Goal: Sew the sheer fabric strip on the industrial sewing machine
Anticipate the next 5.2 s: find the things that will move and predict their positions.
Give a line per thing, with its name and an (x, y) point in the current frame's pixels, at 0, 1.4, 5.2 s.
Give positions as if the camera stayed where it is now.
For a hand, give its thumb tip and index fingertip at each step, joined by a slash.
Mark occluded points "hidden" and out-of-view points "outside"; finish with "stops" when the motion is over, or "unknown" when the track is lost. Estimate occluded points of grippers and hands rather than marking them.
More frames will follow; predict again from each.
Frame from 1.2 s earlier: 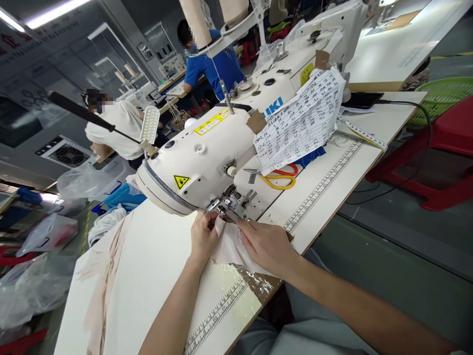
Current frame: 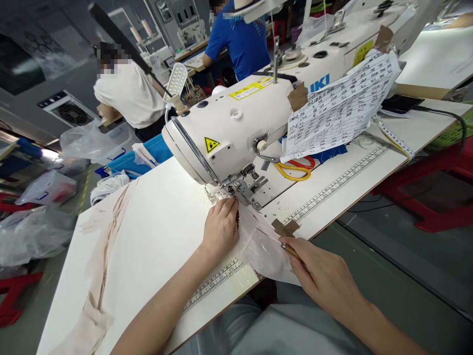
sheer pale pink fabric piece: (255, 242) (260, 240) (245, 223)
wooden-handled awl: (287, 248) (265, 232) hidden
left hand: (232, 216)/(241, 201) (247, 222)/(246, 208) (238, 216)/(244, 208)
right hand: (295, 250)/(281, 241) (276, 238)/(265, 232) (251, 234)/(256, 233)

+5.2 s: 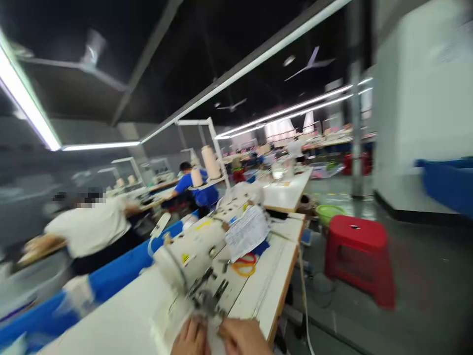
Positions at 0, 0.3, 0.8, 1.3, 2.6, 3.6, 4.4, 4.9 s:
sheer pale pink fabric piece: (212, 333) (213, 344) (213, 337) (216, 332) (187, 321) (173, 307) (171, 303) (175, 300)
wooden-handled awl: hidden (223, 333) (226, 330) (240, 302) (243, 302) (214, 331) (218, 323) (221, 319)
left hand: (205, 331)/(210, 317) (203, 333)/(206, 317) (205, 331)/(207, 317) (212, 334)/(210, 316) (213, 336)/(210, 317) (204, 330)/(202, 317) (200, 329)/(201, 312) (191, 325)/(196, 312)
right hand: (217, 338)/(222, 337) (227, 337)/(219, 336) (232, 330)/(223, 333) (238, 307)/(234, 306) (240, 307)/(238, 306) (216, 334)/(209, 337) (211, 335)/(207, 333) (223, 318)/(217, 320)

